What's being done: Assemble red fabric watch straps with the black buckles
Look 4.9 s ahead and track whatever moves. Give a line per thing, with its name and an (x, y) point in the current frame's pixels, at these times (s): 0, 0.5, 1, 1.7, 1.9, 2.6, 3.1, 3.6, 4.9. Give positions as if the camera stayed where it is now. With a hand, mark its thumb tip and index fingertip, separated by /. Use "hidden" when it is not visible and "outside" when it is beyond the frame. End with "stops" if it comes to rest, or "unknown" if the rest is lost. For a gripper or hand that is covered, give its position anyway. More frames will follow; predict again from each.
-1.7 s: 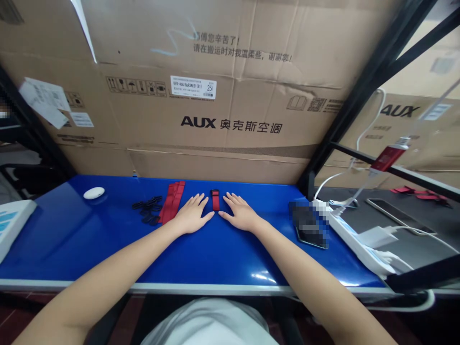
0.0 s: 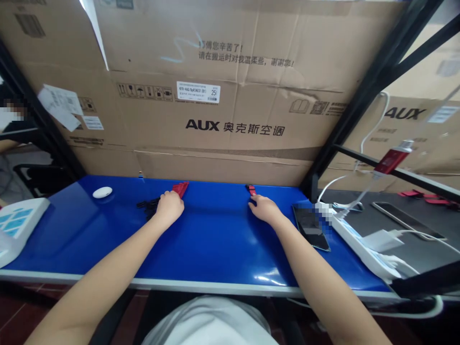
red fabric strap: (178, 195) (218, 211) (229, 214) (224, 208) (225, 212) (223, 212) (225, 211) (227, 209) (209, 207)
black plastic slider buckle: hidden hidden hidden (194, 199) (203, 206) (210, 210) hidden hidden hidden
black plastic loop buckle: hidden hidden hidden hidden hidden hidden hidden (154, 204) (212, 207)
left hand: (179, 199)/(174, 199) (210, 210)/(214, 209) (161, 197)/(157, 195) (196, 195)/(197, 195) (207, 206)/(208, 198) (211, 208)/(212, 203) (189, 199)/(189, 196) (154, 207)/(154, 205) (211, 211)/(211, 203)
right hand: (250, 203)/(250, 198) (223, 209)/(220, 208) (237, 208)/(241, 209) (216, 206)/(216, 208) (216, 209)/(218, 213) (216, 209)/(217, 211) (215, 208)/(217, 208) (220, 205)/(222, 207) (213, 205)/(214, 203)

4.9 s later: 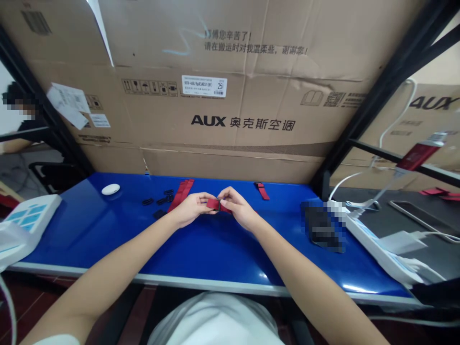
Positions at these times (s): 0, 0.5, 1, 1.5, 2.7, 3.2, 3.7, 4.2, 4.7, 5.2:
black plastic slider buckle: hidden hidden hidden (230, 202) (215, 202) (216, 204) (216, 205) (216, 207) (215, 204) (216, 203)
left hand: (217, 208)/(217, 201) (217, 208)/(218, 202) (219, 207)/(220, 202) (211, 211)/(209, 205) (214, 198)/(210, 196) (218, 202)/(213, 202) (219, 207)/(215, 208) (218, 214)/(218, 203) stops
right hand: (219, 203)/(220, 200) (221, 209)/(225, 211) (220, 206)/(222, 204) (234, 206)/(227, 198) (218, 202)/(220, 202) (217, 205)/(219, 206) (219, 212)/(221, 212) (220, 206)/(225, 204) (219, 206)/(223, 201) (218, 211)/(215, 199)

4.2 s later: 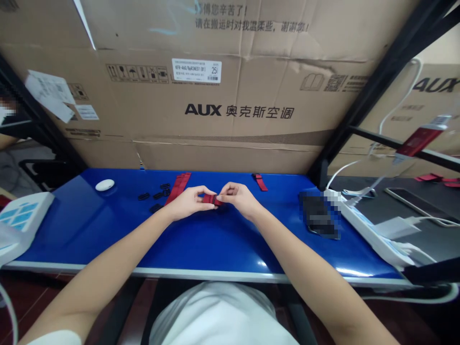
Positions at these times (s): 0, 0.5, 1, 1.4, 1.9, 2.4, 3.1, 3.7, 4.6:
red fabric strap: (211, 199) (210, 198) (214, 196) (217, 195) (218, 199) (218, 196) (218, 191) (255, 182) (255, 182)
black plastic slider buckle: (213, 199) (212, 197) (213, 196) (218, 194) (227, 199) (219, 190) (218, 185) (254, 177) (254, 177)
left hand: (215, 207)/(214, 196) (216, 206)/(215, 194) (216, 205)/(209, 195) (214, 203)/(208, 192) (212, 197)/(208, 194) (216, 211)/(220, 208) (217, 202)/(219, 193) unknown
right hand: (217, 199)/(222, 196) (216, 198)/(220, 194) (215, 204)/(212, 192) (218, 202)/(217, 192) (217, 206)/(218, 196) (225, 198)/(229, 185) unknown

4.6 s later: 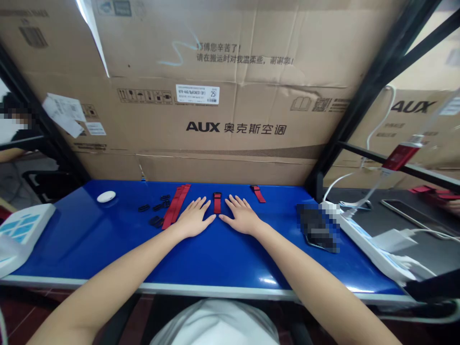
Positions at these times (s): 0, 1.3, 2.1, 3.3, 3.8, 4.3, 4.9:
red fabric strap: hidden (200, 199) (228, 207) (229, 210) (236, 209) (239, 209) (231, 216)
black plastic loop buckle: hidden hidden hidden hidden hidden (161, 207) (210, 212)
left hand: (215, 216)/(210, 202) (190, 205)/(192, 204) (170, 201)/(159, 206) (212, 211)/(211, 209) (185, 201)/(184, 199) (166, 207)/(161, 206) (212, 213)/(213, 210)
right hand: (220, 215)/(226, 199) (228, 212)/(225, 198) (222, 210)/(227, 205) (219, 206)/(220, 210) (222, 206)/(223, 209) (225, 204)/(227, 208) (219, 212)/(220, 216)

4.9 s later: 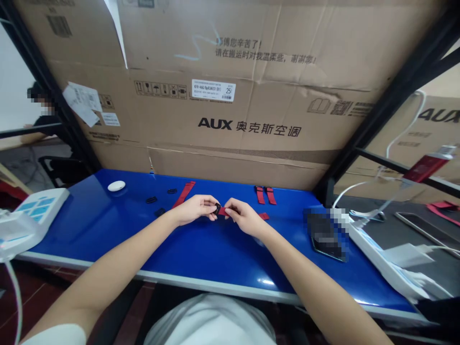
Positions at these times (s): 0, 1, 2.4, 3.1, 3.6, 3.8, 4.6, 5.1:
red fabric strap: (237, 214) (227, 214) (224, 208) (221, 207) (225, 213) (222, 215) (218, 207) (222, 205)
black plastic slider buckle: hidden hidden (231, 203) (219, 204) (220, 205) (220, 206) stops
left hand: (218, 209)/(219, 207) (219, 215)/(221, 209) (214, 216)/(215, 214) (220, 199)/(216, 203) (226, 208)/(222, 206) (227, 208)/(223, 207) (227, 216)/(228, 206) (228, 213)/(224, 203)
right hand: (226, 209)/(227, 213) (224, 210)/(227, 213) (238, 206)/(236, 206) (230, 212)/(227, 211) (228, 212)/(231, 219) (224, 214)/(227, 221) (226, 212)/(230, 216) (223, 214)/(222, 200)

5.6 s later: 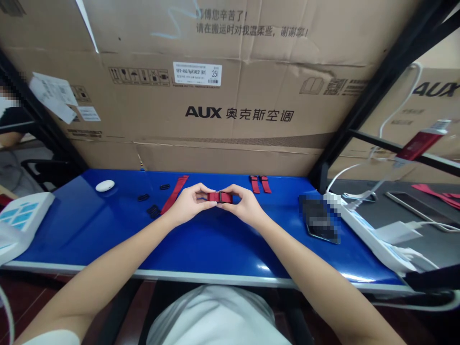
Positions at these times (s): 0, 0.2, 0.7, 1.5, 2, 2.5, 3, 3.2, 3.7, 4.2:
black plastic slider buckle: (220, 197) (220, 198) (217, 201) (232, 197) (220, 196) (215, 188) stops
left hand: (216, 205)/(213, 195) (216, 204)/(214, 193) (217, 200)/(213, 196) (212, 196)/(209, 193) (214, 216)/(220, 212) (218, 207)/(222, 198) (213, 210)/(207, 193) unknown
right hand: (219, 205)/(221, 196) (219, 206)/(222, 197) (216, 207)/(216, 197) (220, 204)/(222, 196) (226, 199)/(230, 189) (223, 202)/(225, 190) unknown

